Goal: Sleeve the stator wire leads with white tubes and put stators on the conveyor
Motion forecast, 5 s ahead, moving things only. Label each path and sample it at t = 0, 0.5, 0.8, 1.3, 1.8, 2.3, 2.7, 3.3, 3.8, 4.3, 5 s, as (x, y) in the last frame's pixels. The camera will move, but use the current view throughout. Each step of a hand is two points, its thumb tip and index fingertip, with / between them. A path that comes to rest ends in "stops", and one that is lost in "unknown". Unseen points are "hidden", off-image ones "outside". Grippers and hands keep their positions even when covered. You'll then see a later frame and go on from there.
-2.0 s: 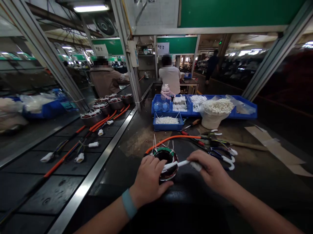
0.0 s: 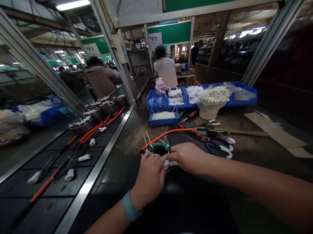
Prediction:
white cable tie: hidden hidden hidden hidden (189, 171) (186, 190) (186, 191) (179, 182) (172, 160) (178, 165) (172, 162)
right hand: (172, 161)/(170, 160) (171, 154)/(168, 154) (192, 124)/(188, 120) (223, 102)/(221, 99) (216, 219)/(207, 215) outside/(207, 229) outside/(202, 226) (199, 213)/(189, 208) (171, 169)/(175, 165) (178, 173)/(182, 168) (174, 171)/(178, 172)

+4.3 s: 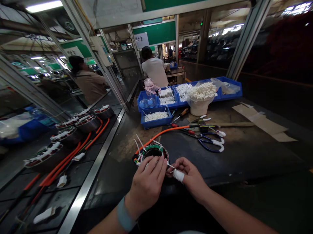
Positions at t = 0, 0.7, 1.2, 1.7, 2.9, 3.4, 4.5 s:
white cable tie: (171, 166) (166, 164) (163, 152) hidden hidden hidden hidden
left hand: (162, 172)/(169, 162) (161, 168)/(166, 157) (159, 167)/(162, 158) (164, 169)/(160, 169) (164, 170)/(159, 161) (164, 163)/(158, 157) (156, 169)/(161, 158)
right hand: (172, 175)/(176, 168) (168, 173)/(172, 173) (161, 153)/(161, 153) (157, 158)/(160, 158) (163, 170)/(158, 150) (205, 100)/(203, 97) (207, 228)/(199, 211)

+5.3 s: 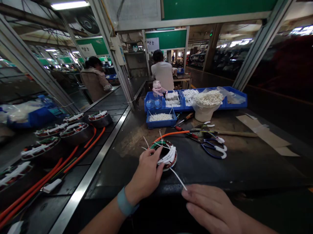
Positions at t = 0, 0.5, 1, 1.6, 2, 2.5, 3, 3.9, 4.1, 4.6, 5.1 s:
white cable tie: (179, 179) (181, 186) (171, 166) (172, 167) (169, 159) hidden hidden hidden hidden hidden hidden
left hand: (162, 163)/(164, 147) (162, 163)/(164, 147) (163, 163)/(171, 158) (163, 163)/(171, 158) (161, 165)/(171, 159) (170, 172)/(165, 165) (173, 170)/(166, 166) (170, 168)/(170, 156) (171, 167)/(171, 155) (171, 168)/(171, 156) (172, 166)/(173, 156)
right hand: (198, 211)/(190, 211) (207, 227)/(197, 219) (172, 174)/(174, 166) (174, 175)/(175, 170) (170, 163)/(170, 165) (163, 149)/(165, 150) (165, 154)/(167, 157) (215, 105)/(212, 103) (217, 104)/(215, 102) (221, 100)/(221, 96) (227, 224)/(213, 210)

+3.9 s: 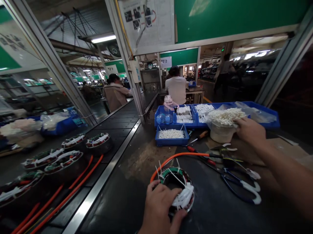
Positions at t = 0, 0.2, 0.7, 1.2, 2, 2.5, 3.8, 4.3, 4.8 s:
white cable tie: hidden hidden hidden outside outside outside (188, 217) (193, 214) (194, 218)
left hand: (182, 211)/(182, 193) (184, 210)/(183, 193) (184, 211)/(184, 194) (184, 209)/(186, 194) (183, 208)/(185, 192) (183, 207)/(184, 186) (183, 213)/(190, 199) (189, 221)/(178, 212) (197, 222)/(182, 205)
right hand: (238, 125)/(233, 122) (240, 125)/(236, 121) (247, 121)/(246, 116) outside outside outside (191, 205)/(191, 205) (187, 185)/(188, 192) (186, 185)/(185, 191)

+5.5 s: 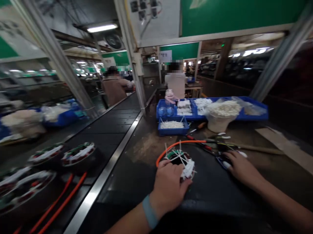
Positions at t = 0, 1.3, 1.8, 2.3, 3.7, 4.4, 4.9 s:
blue-handled scissors: (228, 162) (219, 173) (214, 169) (208, 163) (200, 161) (207, 179) (206, 178)
bunch of cut cable tie ends: hidden hidden (178, 145) (163, 135) (157, 143) (174, 156) (171, 160)
left hand: (193, 185)/(187, 171) (188, 163)/(189, 163) (187, 153)/(189, 144) (169, 142)/(168, 134) (163, 144)/(163, 146) (184, 163)/(182, 166) (181, 161)/(178, 166)
right hand: (230, 164)/(222, 155) (218, 170)/(207, 167) (217, 169)/(206, 162) (208, 163)/(198, 154) (202, 158)/(193, 155) (211, 178)/(198, 172) (212, 178)/(199, 172)

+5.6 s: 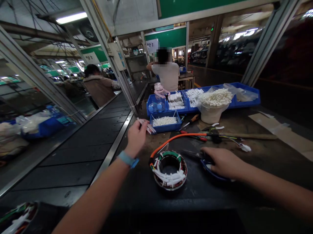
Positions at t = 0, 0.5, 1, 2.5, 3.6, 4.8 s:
stator with orange cable: (170, 171) (171, 171) (171, 178) (165, 208) (151, 190) (160, 173)
blue-handled scissors: (208, 162) (199, 159) stops
long-handled mallet: (242, 136) (242, 136) (242, 136) (242, 136) (242, 136) (206, 134)
left hand: (147, 121)/(150, 122) (178, 165)/(178, 158) (175, 190)/(182, 179) (121, 180)/(153, 199) (94, 183)/(132, 190) (178, 187)/(178, 173)
right hand: (211, 164)/(200, 152) (209, 136)/(206, 134) (239, 133)/(237, 132) (166, 187)/(160, 175) outside/(169, 213) (204, 136)/(198, 131)

